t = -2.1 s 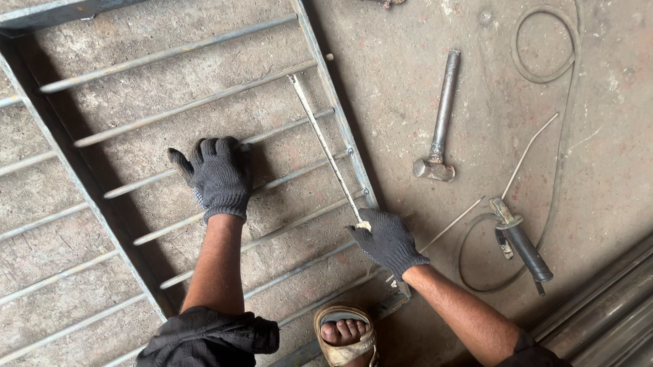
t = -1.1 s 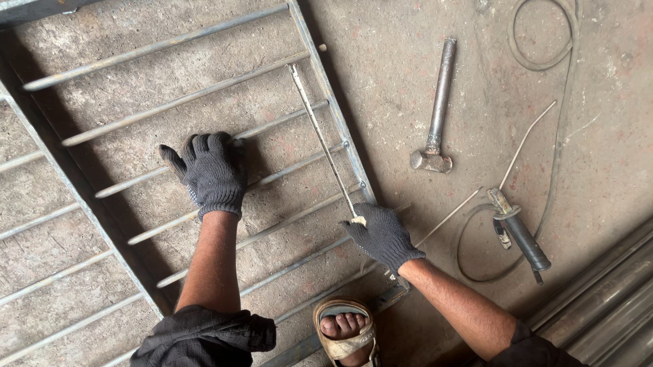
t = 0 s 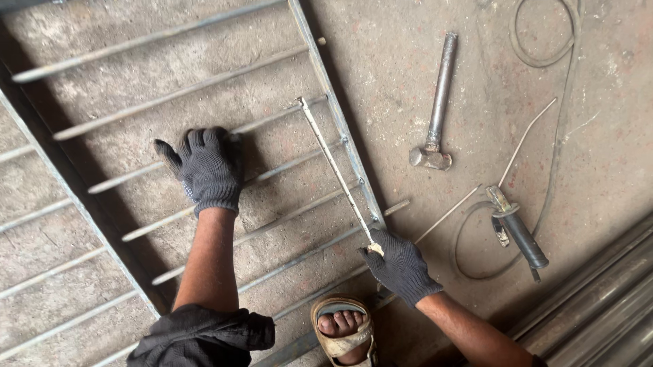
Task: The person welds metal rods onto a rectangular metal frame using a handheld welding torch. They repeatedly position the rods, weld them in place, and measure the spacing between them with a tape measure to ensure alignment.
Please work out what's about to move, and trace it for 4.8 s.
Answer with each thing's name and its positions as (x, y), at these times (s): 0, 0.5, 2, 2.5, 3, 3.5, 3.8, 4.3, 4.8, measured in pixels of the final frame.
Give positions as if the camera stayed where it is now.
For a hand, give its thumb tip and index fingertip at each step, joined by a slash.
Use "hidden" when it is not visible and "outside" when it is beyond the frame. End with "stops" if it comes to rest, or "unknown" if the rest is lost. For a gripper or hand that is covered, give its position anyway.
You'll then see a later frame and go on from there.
small white tape measure: (374, 249) (379, 253) (423, 236) (412, 217) stops
welding electrode holder with electrode: (515, 226) (515, 226) (515, 226) (515, 226) (512, 209) (432, 261) (427, 282) stops
right hand: (364, 250)/(369, 232) (367, 255)/(372, 247) (415, 233)/(422, 218) (440, 218)/(446, 212) (496, 208)/(518, 203) (417, 268)/(432, 220) (415, 299)/(421, 258) (410, 297)/(416, 253) (411, 296)/(419, 253)

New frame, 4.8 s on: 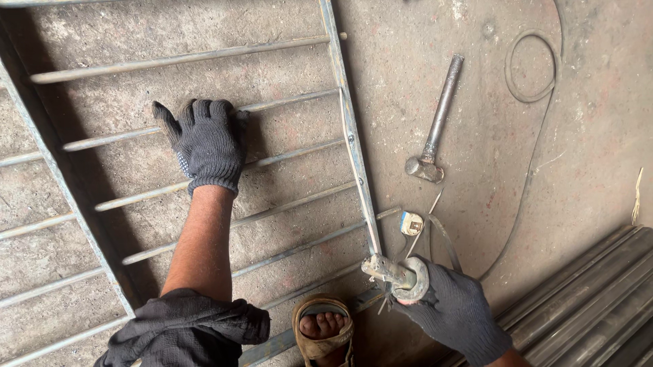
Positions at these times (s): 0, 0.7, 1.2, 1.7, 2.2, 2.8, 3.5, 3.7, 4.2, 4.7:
welding electrode holder with electrode: (420, 284) (421, 283) (419, 286) (418, 284) (418, 281) (419, 279) (434, 277) (432, 277) (419, 280) (416, 276)
left hand: (244, 113)/(229, 110) (239, 117)/(227, 116) (243, 113)/(229, 111) (241, 112)/(228, 113) (237, 118)/(228, 111) (230, 117)/(229, 110) (234, 112)/(229, 113) (243, 117)/(229, 119) (242, 111)/(229, 112) (242, 112)/(228, 113)
right hand: (397, 303)/(408, 261) (396, 300)/(407, 261) (397, 306)/(408, 264) (397, 300)/(406, 259) (398, 299)/(410, 256) (401, 295)/(410, 257) (405, 291)/(419, 254) (405, 293)/(421, 254) (397, 297)/(405, 260) (396, 294)/(407, 255)

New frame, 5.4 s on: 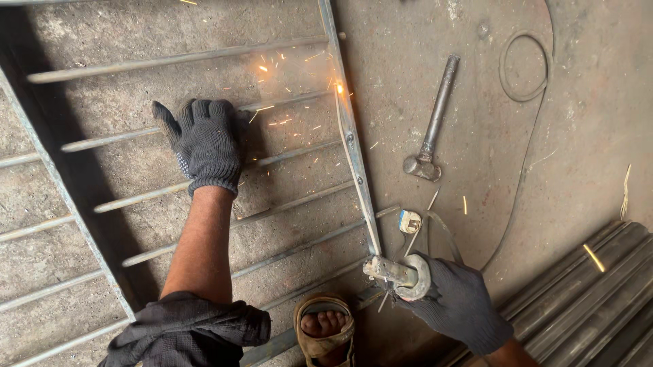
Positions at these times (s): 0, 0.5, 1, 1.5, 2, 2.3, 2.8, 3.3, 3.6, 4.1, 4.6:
welding electrode holder with electrode: (421, 280) (420, 276) (418, 274) (477, 218) (483, 204) (483, 205) (487, 209) stops
left hand: (239, 119)/(229, 118) (243, 110)/(227, 111) (239, 119)/(227, 109) (237, 117)/(223, 114) (235, 115)/(223, 113) (230, 115)/(219, 114) (228, 118)/(215, 118) (240, 125)/(219, 105) (197, 98)/(157, 64) (166, 62)/(144, 62) (178, 64)/(160, 65)
right hand: (402, 299)/(411, 256) (401, 291)/(410, 252) (399, 290)/(408, 252) (454, 220)/(474, 202) (464, 204)/(485, 195) (457, 215)/(490, 195) (420, 229)/(437, 210) (395, 229)/(403, 214) (399, 212)/(411, 212) (396, 220)/(401, 222) (392, 224)/(405, 221)

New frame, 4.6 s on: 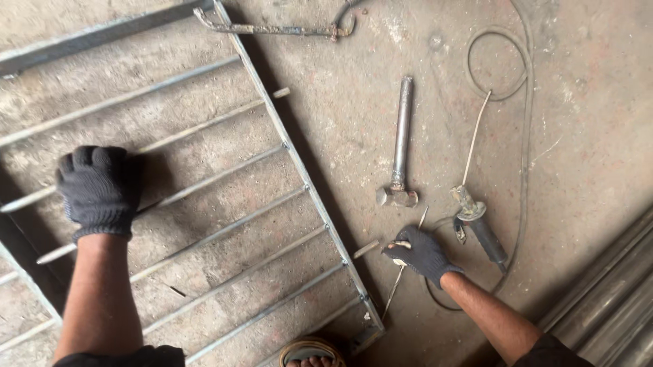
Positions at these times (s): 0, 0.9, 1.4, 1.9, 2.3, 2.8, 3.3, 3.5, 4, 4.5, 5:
small white tape measure: (400, 252) (401, 252) (399, 253) (397, 251) (394, 250) (396, 253) (395, 254) (395, 254) (366, 242) (389, 188) (378, 84)
left hand: (140, 153)/(127, 157) (165, 126)/(154, 144) (177, 137)/(161, 137) (195, 155)/(152, 133) (125, 159)/(114, 147) (123, 151)/(120, 157) (142, 154)/(128, 158) (143, 154)/(127, 157) (327, 236)/(333, 235) (242, 175)/(249, 195) (207, 144)/(190, 131)
right hand: (388, 251)/(402, 245) (387, 251)/(400, 247) (385, 252)/(398, 247) (383, 246)/(397, 242) (377, 242)/(391, 238) (379, 247)/(395, 243) (378, 249)/(396, 246) (378, 248)/(396, 245) (348, 251)/(362, 225) (379, 195)/(378, 179) (376, 97)/(367, 89)

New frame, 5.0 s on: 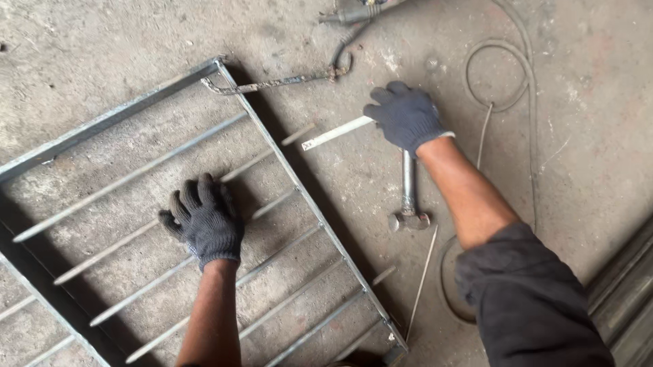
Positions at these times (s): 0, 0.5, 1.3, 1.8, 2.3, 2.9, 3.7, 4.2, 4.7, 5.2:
small white tape measure: (382, 115) (350, 115) (348, 117) (348, 117) (347, 116) (346, 116) (343, 118) (359, 203) (369, 194) (361, 167)
long thin metal rod: (171, 214) (170, 218) (175, 213) (174, 214) (173, 215) (174, 214) (173, 215) (168, 219) (174, 216) (68, 259)
left hand: (226, 188)/(209, 177) (228, 195)/(212, 184) (216, 190)/(211, 194) (216, 190)/(208, 194) (218, 190)/(210, 192) (218, 190)/(208, 193) (217, 190)/(206, 194) (214, 192)/(202, 198) (223, 185)/(211, 186) (32, 299)/(13, 297)
right hand: (380, 124)/(371, 116) (352, 123)/(341, 113) (351, 123)/(342, 113) (348, 126)/(341, 114) (349, 123)/(340, 111) (350, 124)/(339, 110) (348, 124)/(336, 112) (354, 187)/(349, 179) (375, 168)/(366, 166) (350, 141)/(347, 138)

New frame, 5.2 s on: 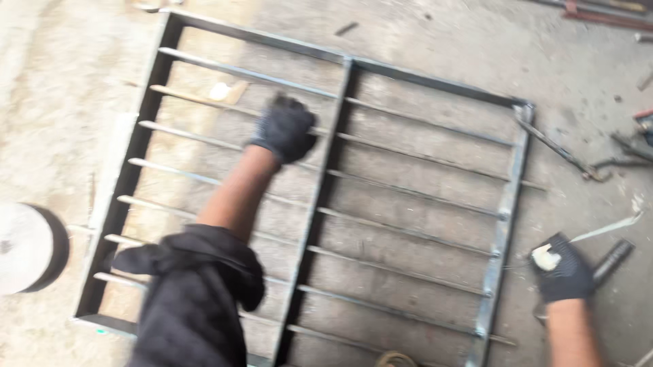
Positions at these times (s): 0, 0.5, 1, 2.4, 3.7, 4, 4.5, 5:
small white tape measure: (546, 257) (327, 91) (91, 100) (81, 73) (645, 318) (598, 292) (584, 215) (559, 202)
left hand: (316, 138)/(308, 129) (103, 144)/(97, 141) (96, 155)/(50, 142) (95, 165)/(56, 154) (315, 153)/(309, 121) (371, 172)/(371, 146) (356, 161)/(355, 140) (349, 165)/(343, 151)
right hand: (559, 232)/(553, 228) (319, 56)/(327, 51) (96, 84)/(99, 85) (81, 46)/(87, 58) (619, 306)/outside (599, 276)/(611, 280) (615, 203)/(603, 207) (582, 185)/(571, 191)

